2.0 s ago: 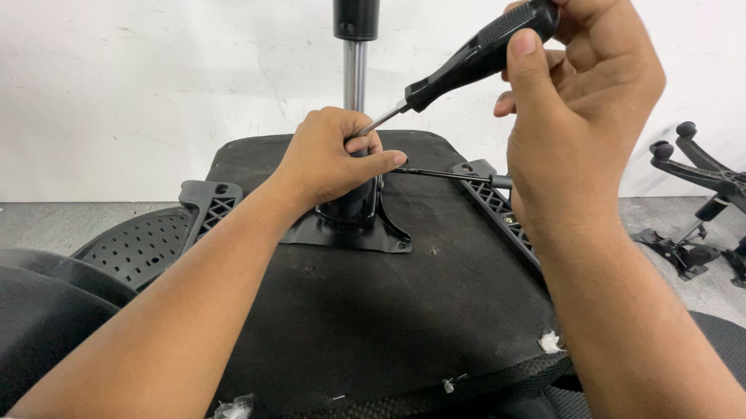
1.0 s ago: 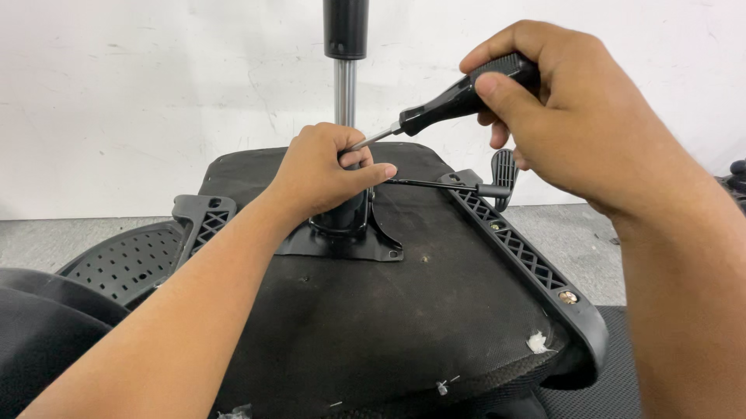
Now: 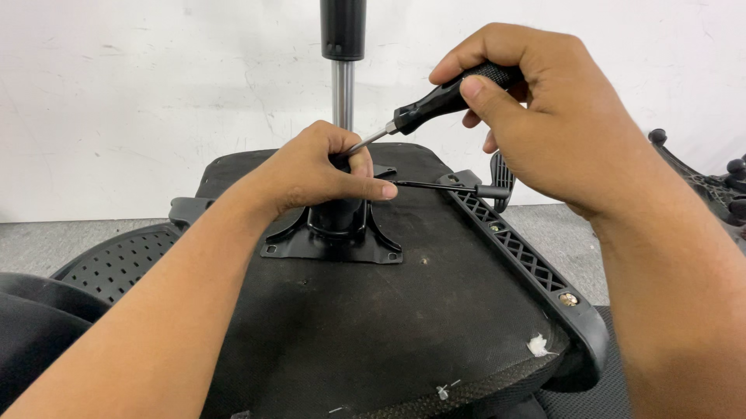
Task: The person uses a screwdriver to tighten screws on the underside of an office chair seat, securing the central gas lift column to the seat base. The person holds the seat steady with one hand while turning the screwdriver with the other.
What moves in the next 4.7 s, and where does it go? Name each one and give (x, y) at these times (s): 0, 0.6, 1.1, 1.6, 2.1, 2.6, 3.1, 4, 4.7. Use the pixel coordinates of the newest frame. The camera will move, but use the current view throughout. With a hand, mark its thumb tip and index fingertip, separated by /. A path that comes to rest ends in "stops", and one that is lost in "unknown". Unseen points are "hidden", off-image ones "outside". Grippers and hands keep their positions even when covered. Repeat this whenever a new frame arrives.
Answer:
black-handled screwdriver: (438, 102) (443, 104) (449, 115) (452, 123) (447, 113) (451, 115) (452, 122) (444, 116) (447, 114)
left hand: (393, 199)/(356, 187) (388, 193)/(339, 181) stops
right hand: (469, 82)/(442, 77) (467, 45)/(471, 69) (470, 81)/(470, 93) (489, 70)/(474, 116) (483, 107)/(465, 100) (478, 93)/(462, 96) (483, 91)/(475, 111) (469, 112)/(468, 105) (481, 106)/(463, 96)

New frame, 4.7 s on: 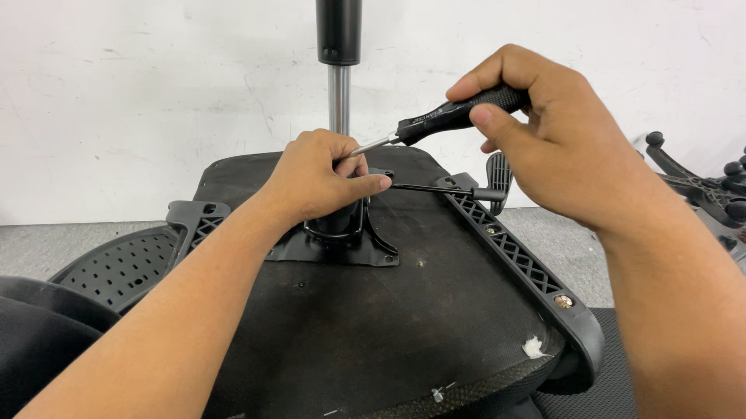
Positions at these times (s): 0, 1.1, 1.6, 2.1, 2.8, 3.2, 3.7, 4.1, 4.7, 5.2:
black-handled screwdriver: (441, 119) (437, 164) (458, 189) (468, 188) (486, 196) (501, 194) (502, 196) (458, 199) stops
chair tilt mechanism with gas lift column: (338, 182) (336, 171) (353, 174) (363, 178) (366, 168) stops
left hand: (383, 189)/(335, 189) (368, 187)/(362, 158) (381, 182)/(368, 172) (395, 217)/(391, 177) (403, 203)/(382, 163) (403, 197)/(380, 164) (382, 204)/(364, 167) (339, 208)/(339, 164) (334, 240)/(323, 210) (367, 241)/(329, 214)
right hand: (474, 111)/(457, 101) (491, 147)/(477, 166) (499, 167)/(492, 183) (504, 159)/(502, 179) (535, 140)/(517, 163) (554, 140)/(538, 162) (558, 144)/(535, 166) (504, 156)/(487, 174) (488, 172)/(495, 170) (488, 169)/(496, 167)

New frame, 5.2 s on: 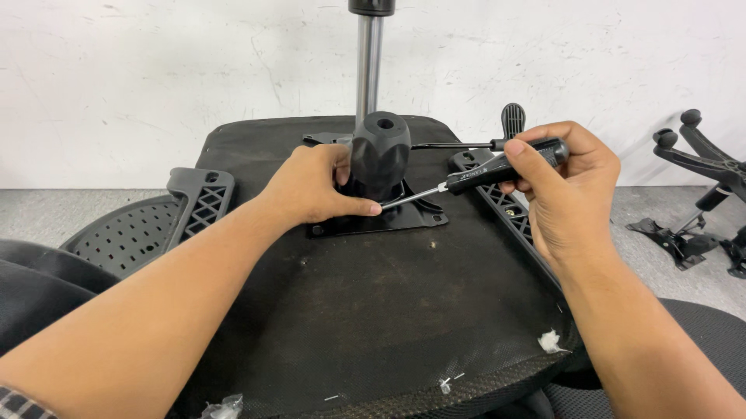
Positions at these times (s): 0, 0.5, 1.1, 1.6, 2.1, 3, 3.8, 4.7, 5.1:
black-handled screwdriver: (471, 179) (470, 172) (448, 176) (411, 190) (379, 193) (353, 180) (349, 187) (361, 191) (359, 181)
chair tilt mechanism with gas lift column: (378, 142) (386, 144) (395, 147) (394, 146) (389, 141) stops
left hand: (376, 217)/(336, 188) (372, 215)/(350, 181) (356, 210)/(344, 206) (357, 208)/(348, 208) (351, 204)/(344, 201) (345, 201)/(341, 208) (348, 205)/(338, 213) (360, 196)/(356, 183) (368, 198)/(355, 192)
right hand: (511, 142)/(519, 141) (504, 143)/(511, 133) (461, 159)/(472, 137) (390, 203)/(414, 166) (342, 212)/(363, 160) (348, 188)/(343, 145) (352, 201)/(338, 160) (349, 202)/(344, 167) (360, 189)/(346, 154)

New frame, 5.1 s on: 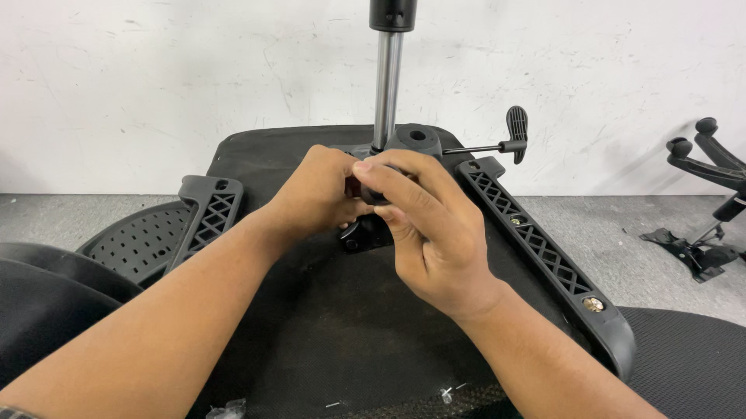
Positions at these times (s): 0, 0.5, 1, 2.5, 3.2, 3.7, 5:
black-handled screwdriver: (373, 190) (366, 146) (365, 144) (361, 109) (365, 112) (370, 109) (381, 94)
chair tilt mechanism with gas lift column: (399, 143) (403, 162) (403, 160) (398, 159) stops
left hand: (379, 206)/(366, 199) (377, 197)/(367, 196) (378, 193)/(367, 192) (370, 187)/(362, 185) (368, 193)/(361, 188) (367, 209)/(369, 169) (354, 187)/(353, 159)
right hand: (373, 197)/(361, 164) (353, 156)/(355, 113) (357, 146)/(361, 100) (353, 68)/(339, 11) (350, 69)/(343, 20) (364, 84)/(361, 11) (369, 59)/(391, 3)

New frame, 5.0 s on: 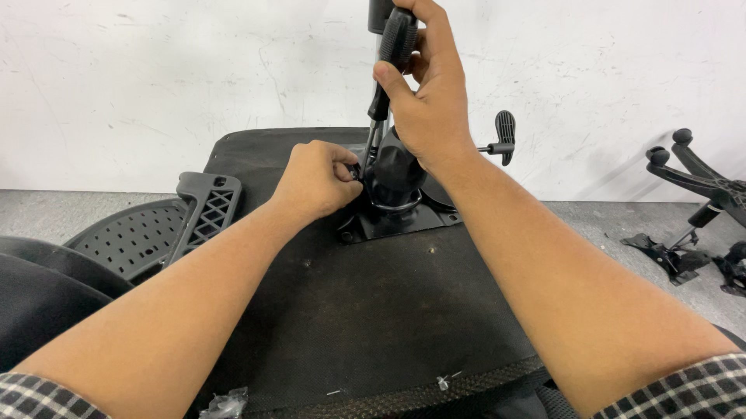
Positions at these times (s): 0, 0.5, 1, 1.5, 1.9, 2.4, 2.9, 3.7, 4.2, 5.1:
black-handled screwdriver: (381, 99) (376, 104) (367, 111) (373, 110) (383, 107) (386, 107) (375, 101) (379, 108) (370, 98) (362, 119)
left hand: (351, 189)/(350, 162) (357, 196)/(353, 161) (355, 198)/(334, 147) (356, 206)/(337, 161) (357, 211)/(337, 163) (359, 212)/(338, 165) (357, 199)/(347, 206) (360, 200)/(358, 173) (368, 174)/(363, 174) (355, 193)/(349, 180)
right hand: (371, 65)/(394, 14) (364, 78)/(378, 17) (351, 85)/(362, 21) (370, 39)/(368, 48) (378, 9)/(388, 61) (386, 12)/(391, 64) (390, 9)/(362, 24) (365, 29)/(373, 68) (361, 35)/(354, 28) (346, 67)/(344, 54)

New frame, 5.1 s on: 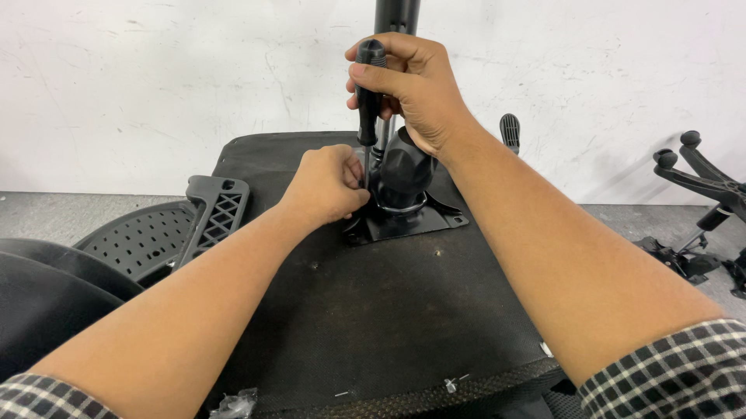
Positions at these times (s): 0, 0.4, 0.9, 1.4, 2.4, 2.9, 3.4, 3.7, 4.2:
left hand: (361, 195)/(354, 182) (367, 203)/(342, 206) (367, 199)/(345, 205) (366, 200)/(343, 205) (367, 201)/(346, 205) (365, 201)/(348, 207) (363, 195)/(356, 171) (376, 163)/(366, 157) (375, 145)/(373, 118)
right hand: (352, 71)/(351, 58) (355, 68)/(351, 53) (365, 66)/(360, 16) (352, 61)/(353, 33) (368, 63)/(353, 33) (368, 69)/(356, 35) (364, 74)/(355, 33) (365, 69)/(349, 29) (367, 66)/(345, 39)

